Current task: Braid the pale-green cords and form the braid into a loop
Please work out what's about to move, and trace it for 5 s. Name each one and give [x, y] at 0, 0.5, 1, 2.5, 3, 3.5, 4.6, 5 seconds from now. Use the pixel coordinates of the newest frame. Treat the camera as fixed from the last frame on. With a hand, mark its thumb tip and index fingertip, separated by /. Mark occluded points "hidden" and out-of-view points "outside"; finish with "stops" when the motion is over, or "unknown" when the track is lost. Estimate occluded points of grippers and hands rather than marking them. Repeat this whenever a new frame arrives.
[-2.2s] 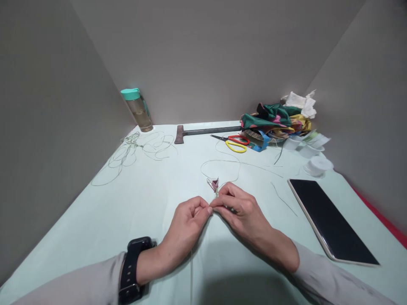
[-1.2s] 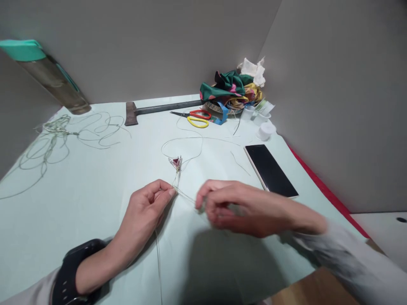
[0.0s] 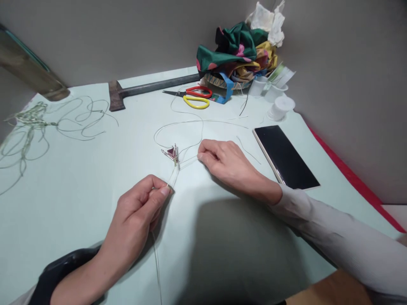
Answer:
pale-green braiding cords: [176, 174] [175, 175] [169, 180] [164, 181] [172, 178] stops
left hand: [170, 183]/[164, 200] [171, 184]/[170, 194] [172, 183]/[170, 197] [169, 183]/[166, 191] [171, 182]/[167, 189] [172, 182]/[171, 192] stops
right hand: [203, 155]/[203, 163] [202, 187]/[194, 189] [166, 169]/[164, 177] [167, 184]/[168, 182] [190, 164]/[180, 164] [169, 180]/[173, 187] [170, 181]/[173, 184] [178, 177]/[180, 184]

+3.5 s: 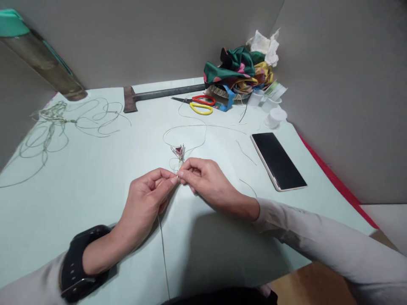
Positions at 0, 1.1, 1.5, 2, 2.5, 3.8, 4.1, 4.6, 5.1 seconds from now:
right hand: [177, 173]/[180, 180] [178, 175]/[180, 178] [185, 172]/[186, 178] [178, 163]/[176, 168] [176, 162]/[180, 170] [181, 175]/[178, 178] [175, 173]/[182, 177] [180, 173]/[184, 177] [180, 176]/[178, 176]

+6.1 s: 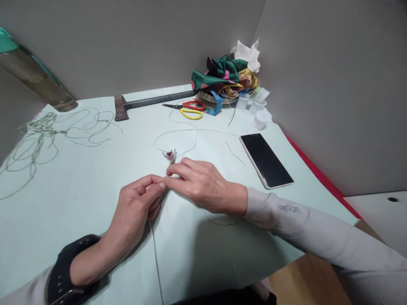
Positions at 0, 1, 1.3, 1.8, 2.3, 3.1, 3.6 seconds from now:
right hand: [172, 179]/[167, 180] [176, 208]/[180, 194] [172, 186]/[173, 189] [187, 200]/[179, 209] [186, 194]/[192, 204] [180, 188]/[183, 197] [283, 143]/[288, 157]

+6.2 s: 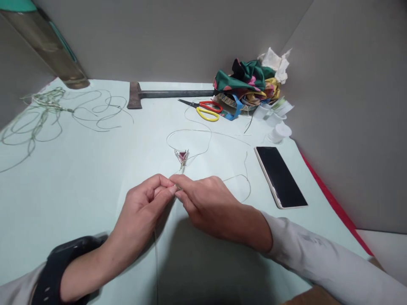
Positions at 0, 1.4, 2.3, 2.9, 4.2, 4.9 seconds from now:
left hand: [176, 183]/[170, 198] [177, 183]/[172, 198] [182, 181]/[177, 193] [180, 180]/[176, 195] [180, 178]/[177, 191] [181, 184]/[173, 198]

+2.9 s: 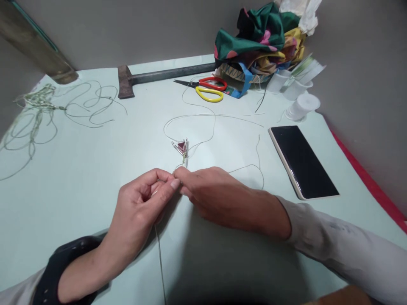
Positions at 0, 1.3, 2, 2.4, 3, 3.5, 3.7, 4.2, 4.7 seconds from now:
left hand: [178, 176]/[176, 191] [178, 173]/[177, 186] [180, 180]/[173, 194] [178, 183]/[178, 194] [181, 180]/[175, 193] [178, 180]/[170, 195] [177, 181]/[170, 196] [178, 180]/[178, 183] [181, 181]/[178, 196]
right hand: [196, 189]/[181, 192] [182, 168]/[183, 178] [205, 194]/[200, 207] unknown

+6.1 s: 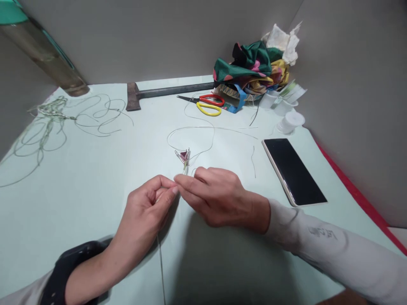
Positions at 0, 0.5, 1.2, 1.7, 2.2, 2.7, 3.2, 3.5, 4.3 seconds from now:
left hand: [181, 182]/[176, 198] [183, 185]/[177, 200] [182, 184]/[177, 199] [178, 188]/[172, 203] [179, 191]/[173, 204] unknown
right hand: [187, 191]/[177, 191] [213, 225]/[215, 233] [186, 192]/[183, 179] [210, 171]/[208, 180] [214, 161]/[212, 168] [207, 194]/[206, 206] [213, 195]/[211, 207] [212, 199]/[208, 206] [214, 194]/[200, 199]

